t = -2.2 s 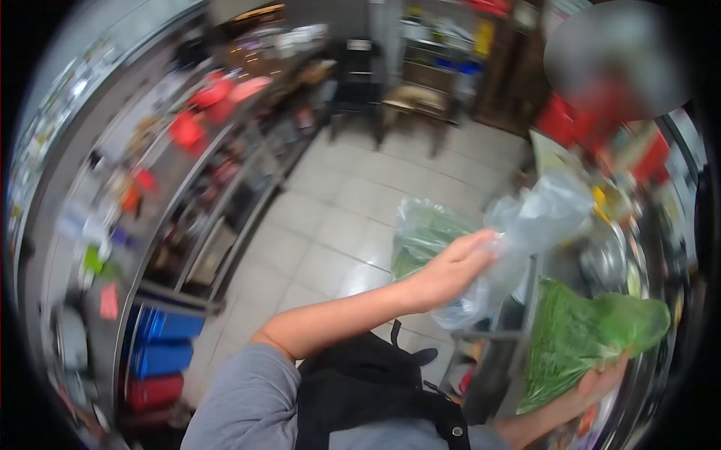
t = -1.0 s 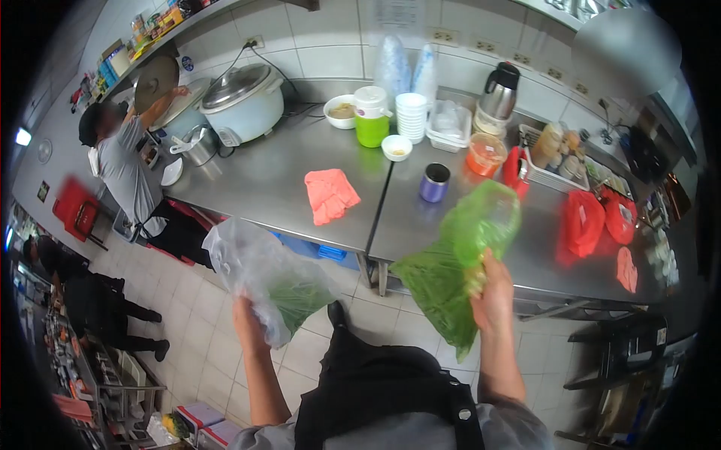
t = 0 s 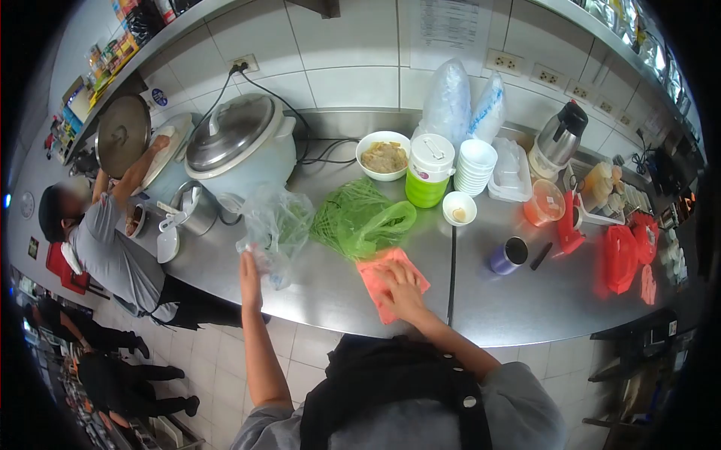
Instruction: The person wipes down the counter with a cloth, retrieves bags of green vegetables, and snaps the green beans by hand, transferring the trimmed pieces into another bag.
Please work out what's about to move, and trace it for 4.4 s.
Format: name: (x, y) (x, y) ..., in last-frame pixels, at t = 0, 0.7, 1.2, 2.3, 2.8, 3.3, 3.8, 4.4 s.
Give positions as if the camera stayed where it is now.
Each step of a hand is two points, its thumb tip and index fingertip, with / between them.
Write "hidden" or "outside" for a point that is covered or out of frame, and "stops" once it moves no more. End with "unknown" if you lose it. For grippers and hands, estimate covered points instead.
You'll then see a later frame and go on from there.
green plastic bag of beans: (360, 219) (361, 222) (362, 241) (359, 234) stops
pink cloth: (392, 283) (434, 301) stops
green bean: hidden hidden hidden hidden hidden (355, 261) (361, 257) (373, 254)
left hand: (256, 254)/(255, 245) (354, 235)/(345, 214) (337, 264)/(356, 246) (349, 274)/(354, 269) (338, 266)/(343, 258) (344, 265)/(346, 261) (347, 257)/(349, 254) (357, 268)/(358, 267)
right hand: (384, 292)/(381, 272) (387, 280)/(384, 268) (418, 270)/(423, 264) (366, 263)/(366, 260) (348, 265)/(345, 251) (367, 267)/(364, 261) (374, 251)/(370, 252) (382, 247)/(378, 244)

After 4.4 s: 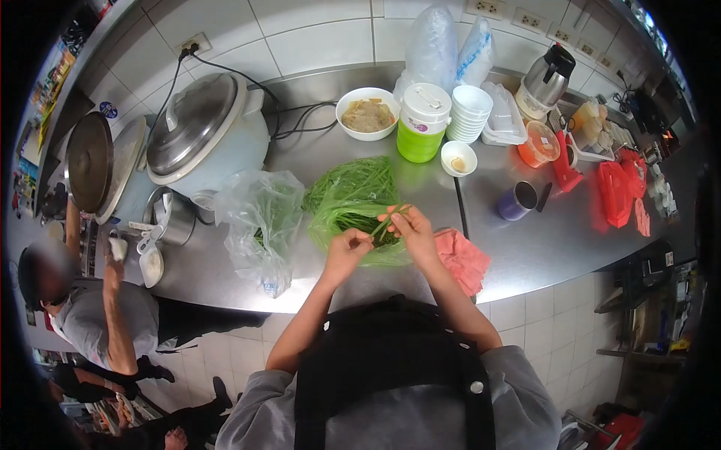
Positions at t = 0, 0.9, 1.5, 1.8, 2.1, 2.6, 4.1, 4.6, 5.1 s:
clear plastic bag of beans: (261, 227) (261, 227) (261, 227) (261, 227) (261, 227) (261, 227) (284, 226) (281, 237) (284, 248)
green bean: (385, 223) (386, 229) (404, 217) (400, 223) hidden hidden hidden hidden hidden
left hand: (369, 242)/(370, 241) (378, 234)/(377, 228) (388, 232)/(385, 230) (380, 223)/(381, 215) (382, 237)/(383, 232) (364, 244)/(361, 240) (271, 273)/(245, 248) (264, 287)/(246, 281) (225, 279)/(228, 286)
right hand: (394, 214)/(389, 211) (385, 222)/(391, 228) (407, 214)/(409, 217) (411, 234)/(408, 229) (401, 237)/(400, 235) (400, 222)/(398, 217) (334, 231)/(337, 229) (298, 192)/(284, 180) (321, 218)/(318, 208)

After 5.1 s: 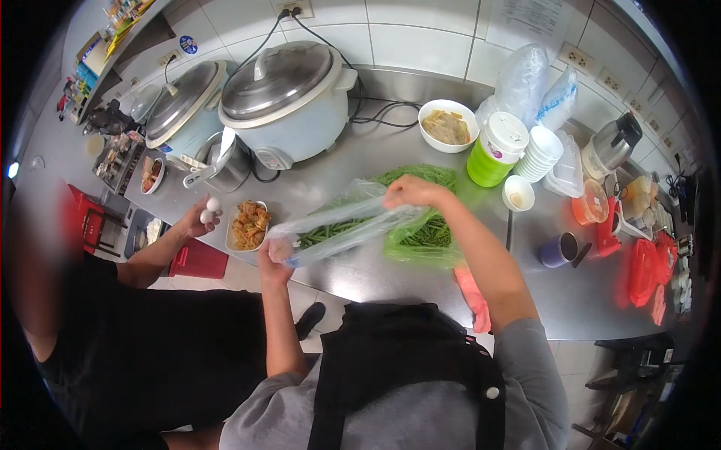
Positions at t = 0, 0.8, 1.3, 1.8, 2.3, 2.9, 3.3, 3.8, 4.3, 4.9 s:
green plastic bag of beans: (424, 223) (424, 223) (424, 223) (437, 215) (444, 213) stops
clear plastic bag of beans: (338, 225) (350, 228) (358, 228) (351, 225) stops
green bean: hidden hidden hidden hidden hidden (422, 226) (433, 234) (438, 238) (440, 229) (450, 233)
left hand: (268, 237)/(269, 244) (299, 253)/(315, 253) (332, 224)/(342, 207) (407, 228)/(413, 221) (420, 221)/(424, 217) (410, 224)/(410, 219) (420, 239)/(420, 235) (426, 239)/(426, 233) (419, 227)/(418, 224) (431, 243)/(435, 242)
right hand: (385, 208)/(382, 198) (389, 162)/(395, 152) (404, 242)/(397, 241) (435, 264)/(434, 257) (434, 227)/(432, 216) (430, 234)/(434, 229) (443, 238)/(443, 236) (448, 246)/(450, 241) (450, 238)/(444, 236) (460, 223)/(456, 220)

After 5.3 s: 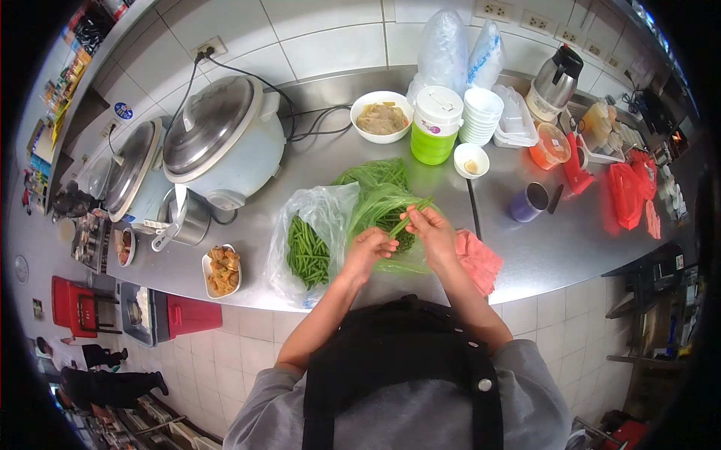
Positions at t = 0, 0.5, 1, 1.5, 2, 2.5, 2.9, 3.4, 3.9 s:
left hand: (385, 235)/(389, 237) (394, 237)/(399, 237) (375, 239)/(383, 234) (369, 233)/(367, 226) (378, 231)/(382, 217) (380, 232)/(380, 230) (383, 224)/(393, 228) (394, 239)/(399, 243) (394, 240)/(395, 234)
right hand: (413, 211)/(407, 210) (415, 208)/(411, 205) (402, 204)/(396, 202) (343, 235)/(340, 227) (416, 231)/(411, 227) (417, 232)/(414, 226) (404, 225)/(402, 226) (402, 225)/(401, 226) (344, 246)/(334, 236)

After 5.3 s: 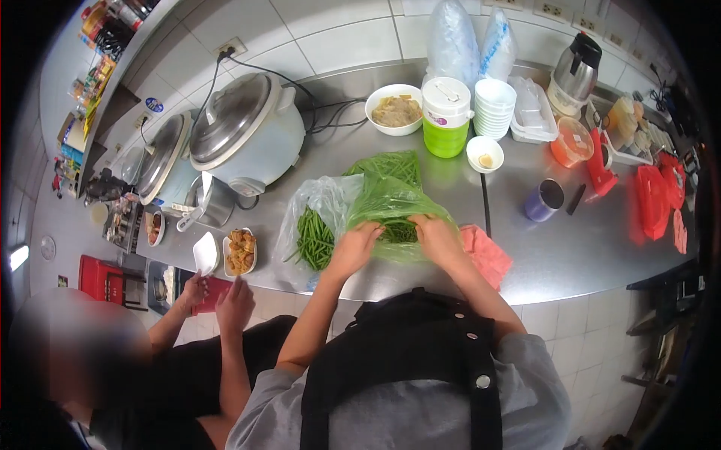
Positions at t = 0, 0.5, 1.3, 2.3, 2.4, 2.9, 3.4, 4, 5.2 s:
green plastic bag of beans: (397, 202) (397, 202) (397, 202) (395, 208) (400, 210) (457, 226) (455, 214) (448, 208) (448, 199)
clear plastic bag of beans: (315, 231) (315, 231) (315, 231) (332, 222) (337, 220) (373, 217) (353, 210) stops
green bean: hidden (402, 227) (424, 214) hidden hidden hidden hidden hidden hidden
left hand: (381, 235)/(377, 233) (387, 218)/(394, 224) (404, 231)/(405, 231) (338, 218)/(304, 195) (342, 215)/(309, 192) (394, 211)/(373, 175) (426, 209)/(443, 193) (419, 188)/(419, 170) (428, 214)/(432, 202)
right hand: (417, 231)/(415, 223) (411, 222)/(410, 217) (440, 200)/(437, 197) (414, 201)/(426, 187) (423, 203)/(430, 193) (491, 224)/(502, 214) (489, 225)/(476, 196) (481, 211)/(482, 191) (436, 214)/(440, 208)

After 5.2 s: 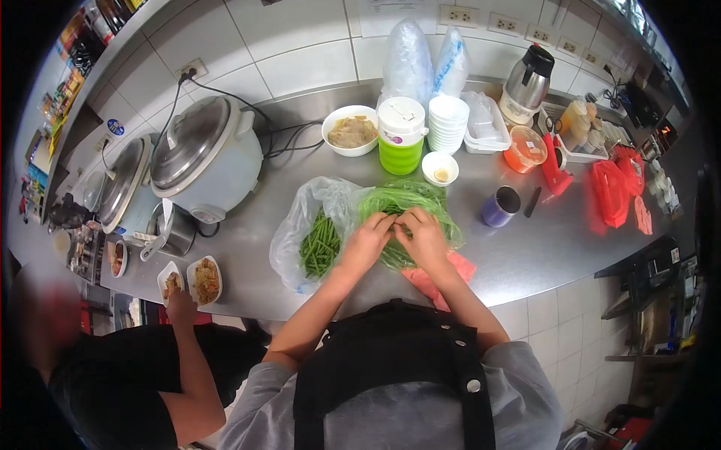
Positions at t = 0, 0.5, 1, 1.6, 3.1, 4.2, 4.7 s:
green bean: hidden (399, 219) (399, 234) (416, 222) hidden hidden hidden
green bean: hidden hidden hidden hidden hidden (396, 224) (410, 228)
left hand: (389, 230)/(393, 219) (393, 219)/(393, 213) (388, 242)/(388, 240) (398, 225)/(405, 223) (392, 231)/(395, 222) (384, 217)/(387, 218) (399, 236)/(402, 237)
right hand: (398, 229)/(401, 223) (397, 235)/(401, 225) (410, 239)/(409, 234) (435, 206)/(426, 213) (414, 226)/(415, 222) (408, 224)/(403, 223) (423, 211)/(416, 211)

